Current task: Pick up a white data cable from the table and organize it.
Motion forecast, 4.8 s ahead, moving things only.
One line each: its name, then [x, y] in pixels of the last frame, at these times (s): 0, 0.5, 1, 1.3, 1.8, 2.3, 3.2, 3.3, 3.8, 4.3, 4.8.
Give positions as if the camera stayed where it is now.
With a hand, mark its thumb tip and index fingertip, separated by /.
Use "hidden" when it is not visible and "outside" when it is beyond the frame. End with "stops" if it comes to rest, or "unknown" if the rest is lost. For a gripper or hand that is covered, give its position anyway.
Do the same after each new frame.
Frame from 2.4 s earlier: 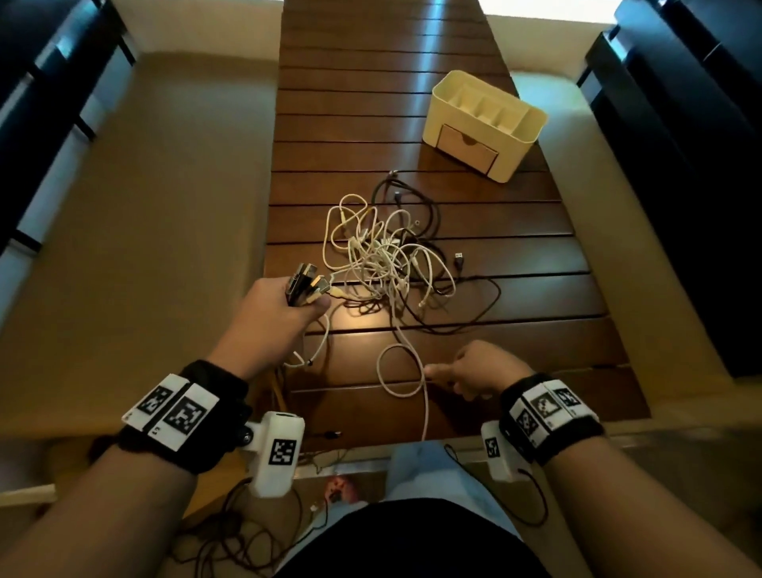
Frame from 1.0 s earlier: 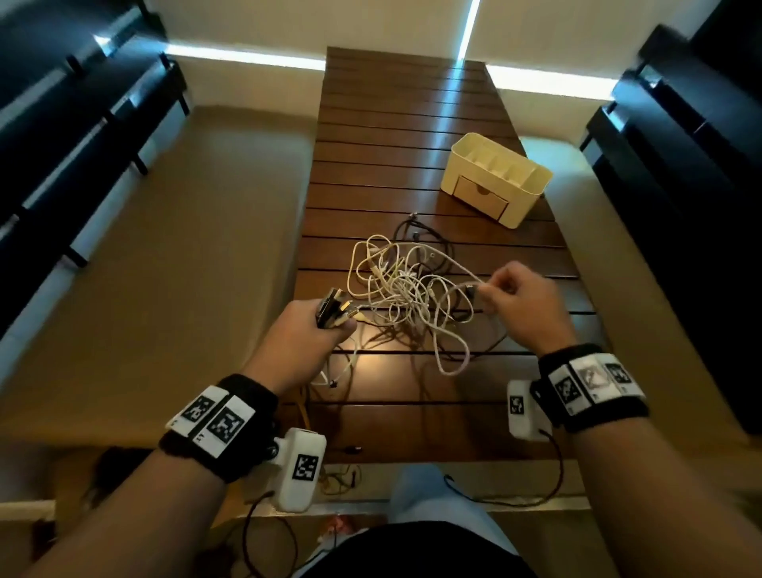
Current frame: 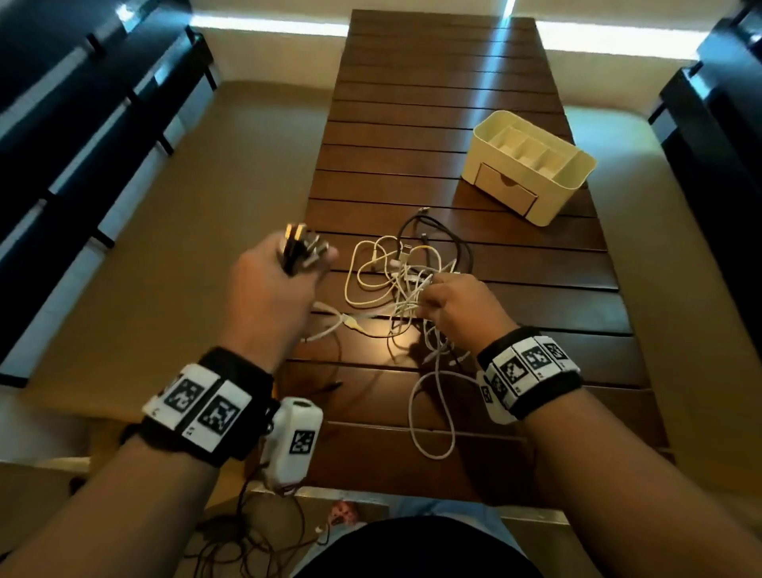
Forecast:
bundle of USB cables: [298, 254] [409, 286] [370, 277] [329, 279] [350, 299] [313, 311] [281, 298] [277, 299] [279, 292] [298, 283] [309, 322]
cream-white data cable: [367, 272] [367, 272] [367, 272] [367, 272] [367, 272] [367, 272] [361, 273] [361, 274] [369, 275] [451, 273] [360, 329]
tangled white data cable: [423, 304] [431, 322] [442, 305] [444, 305] [411, 334] [452, 321] [406, 395] stops
left hand: [335, 251]/[324, 260] [428, 299]/[421, 306] [399, 294]/[380, 310] [357, 291]/[341, 307] [377, 313]/[349, 330] [343, 327]/[324, 340] [307, 313]/[297, 320] [291, 306]/[298, 320] [298, 297]/[304, 305] [320, 287]/[325, 288] [344, 327]/[347, 322]
right hand: [416, 305]/[419, 308] [429, 293]/[426, 286] [471, 317]/[476, 322] [518, 296]/[514, 309] [431, 318]/[423, 314] [488, 300]/[481, 304] [361, 328]/[350, 330] [364, 330]/[360, 332] [383, 318]/[388, 314] [442, 209]/[432, 218] [352, 349]/[343, 345]

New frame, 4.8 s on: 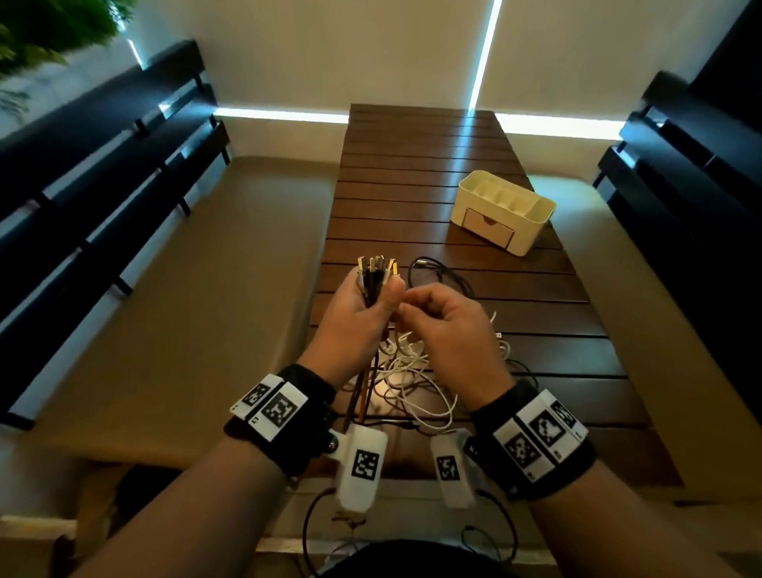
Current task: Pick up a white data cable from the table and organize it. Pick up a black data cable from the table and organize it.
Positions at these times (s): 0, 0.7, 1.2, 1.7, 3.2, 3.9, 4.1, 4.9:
bundle of USB cables: [373, 282] [377, 261] [352, 248] [370, 248] [394, 322] [421, 292] [421, 299] [347, 326]
cream-white data cable: [394, 312] [401, 309] [404, 346] [390, 335] [383, 378] [429, 381] [442, 392] hidden
left hand: [402, 279]/[396, 287] [400, 249]/[404, 265] [383, 235]/[368, 267] [404, 241]/[396, 264] [424, 338]/[413, 350] [455, 284]/[442, 311] [452, 288]/[440, 310] [370, 320]/[362, 340]
right hand: [401, 306]/[395, 302] [413, 328]/[412, 330] [456, 317]/[452, 322] [402, 348]/[405, 354] [436, 405]/[439, 338] [416, 438]/[395, 377] [432, 420]/[432, 428] [411, 308]/[405, 308]

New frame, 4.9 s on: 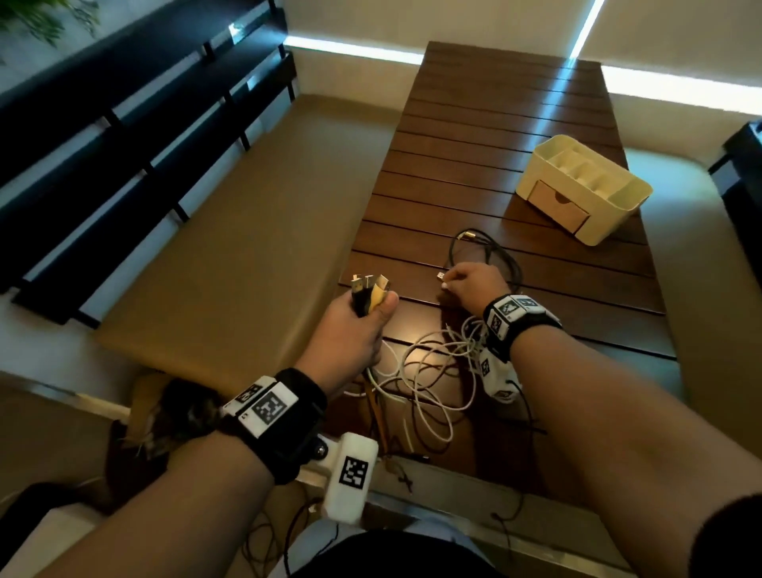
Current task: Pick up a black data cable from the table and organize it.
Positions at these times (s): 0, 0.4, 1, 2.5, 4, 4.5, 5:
bundle of USB cables: [366, 297] [369, 292] [380, 295] [485, 284] [425, 222] [422, 223] [470, 255]
thick black data cable: [486, 250] [488, 254] [491, 247] [570, 300] [540, 293] [473, 297] [510, 264]
tangled white data cable: [438, 364] [438, 364] [438, 364] [438, 364] [438, 364] [495, 367] [483, 371]
left hand: [392, 294]/[380, 315] [397, 293]/[382, 312] [401, 302]/[392, 309] [527, 303]/[526, 307] [466, 217]/[458, 231] [468, 236]/[447, 241] [495, 273]/[490, 281]
right hand: [447, 284]/[441, 284] [454, 283]/[460, 280] [456, 273]/[463, 274] [511, 316]/[503, 304] [451, 305]/[446, 317] [491, 291]/[492, 298] [493, 273]/[489, 277]

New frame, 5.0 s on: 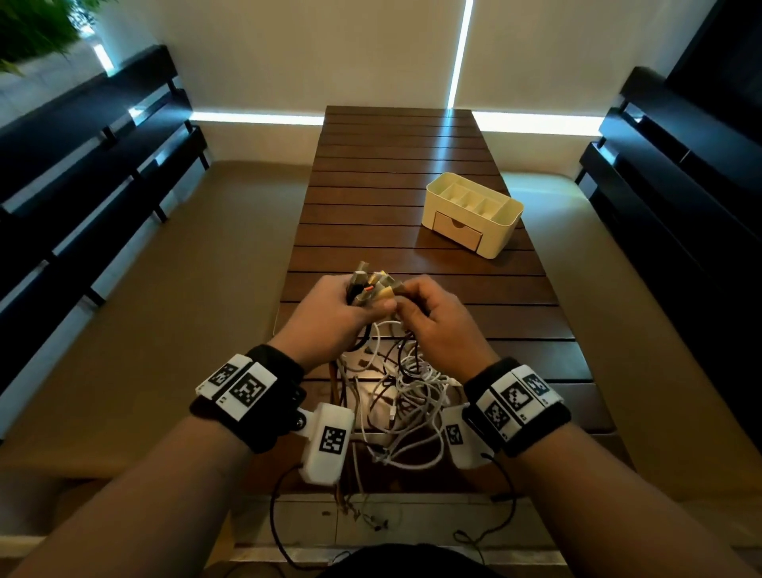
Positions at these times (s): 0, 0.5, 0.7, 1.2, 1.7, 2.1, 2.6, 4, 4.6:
bundle of USB cables: [369, 288] [290, 258] [298, 295] [376, 285] [273, 229] [287, 269] [332, 239] [318, 246] [361, 269]
thick black data cable: [405, 290] [390, 252] [385, 283] [400, 316] [369, 251] [350, 310] [389, 271] [382, 302] [378, 335]
tangled white data cable: [407, 387] [442, 366] [447, 343] [425, 372] [431, 369] [435, 373] [392, 363] [405, 301] [376, 370]
left hand: [393, 300]/[391, 307] [317, 264]/[306, 276] [324, 296]/[316, 309] [404, 291]/[390, 311] [307, 234]/[300, 253] [319, 274]/[321, 275] [365, 236]/[366, 257] [347, 242]/[348, 254] [386, 271]/[380, 289]
right hand: [395, 300]/[392, 304] [461, 268]/[458, 282] [449, 260]/[437, 258] [409, 286]/[400, 287] [439, 294]/[436, 294] [428, 275]/[422, 282] [403, 292]/[404, 297] [428, 344]/[438, 353] [374, 319]/[388, 310]

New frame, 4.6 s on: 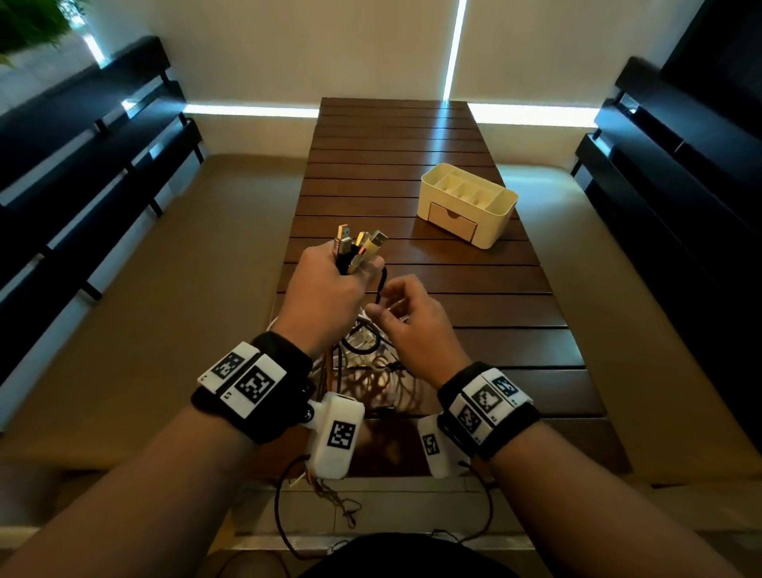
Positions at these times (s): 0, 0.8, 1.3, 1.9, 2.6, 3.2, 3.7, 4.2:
bundle of USB cables: [354, 254] [341, 232] [324, 289] [349, 267] [347, 280] [346, 280] [344, 261] [341, 270]
thick black data cable: [371, 319] [384, 295] [368, 301] [377, 329] [376, 344] [373, 344] [363, 333] [357, 331]
tangled white data cable: [371, 355] [371, 355] [392, 332] [389, 344] [376, 336] [377, 345] [382, 370] [381, 393]
left hand: [379, 256]/[373, 273] [375, 231]/[371, 250] [343, 295]/[342, 300] [377, 263]/[372, 287] [369, 282]/[367, 297] [365, 282]/[365, 297] [367, 259]/[363, 276] [368, 276]/[361, 294]
right hand: [368, 305]/[381, 296] [364, 316]/[372, 322] [400, 297]/[399, 290] [381, 322]/[392, 301] [391, 310]/[394, 318] [388, 328]/[401, 330] [386, 321]/[393, 327] [386, 295]/[391, 276]

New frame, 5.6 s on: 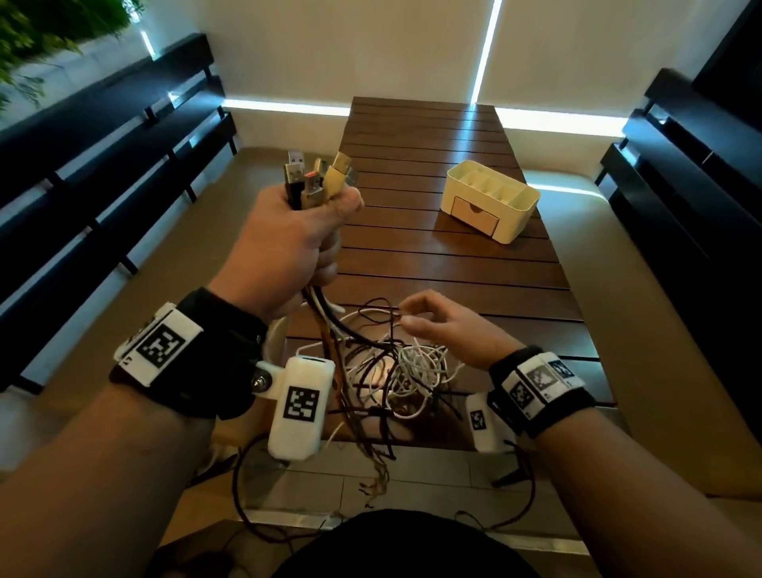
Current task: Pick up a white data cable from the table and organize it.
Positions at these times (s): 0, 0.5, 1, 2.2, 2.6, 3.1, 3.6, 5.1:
bundle of USB cables: [312, 191] [303, 187] [318, 191] [315, 232] [323, 242] [327, 242] [274, 209] [353, 254]
thick black data cable: [360, 341] [359, 334] [363, 331] [360, 290] [353, 311] [323, 379] [314, 392] hidden
tangled white data cable: [407, 369] [427, 327] [425, 318] [389, 327] [389, 327] [389, 327] [433, 323] [405, 330]
left hand: [353, 191]/[358, 199] [342, 188]/[347, 198] [352, 195]/[357, 204] [349, 243]/[346, 256] [362, 249]/[367, 258] [369, 249]/[355, 268] [321, 212]/[322, 233] [382, 276]/[363, 286]
right hand: [392, 328]/[394, 308] [460, 306]/[461, 293] [409, 326]/[409, 304] [371, 229]/[374, 222] [375, 268]/[388, 267] [401, 349]/[374, 323] [357, 361]/[359, 364] [388, 281]/[395, 294]

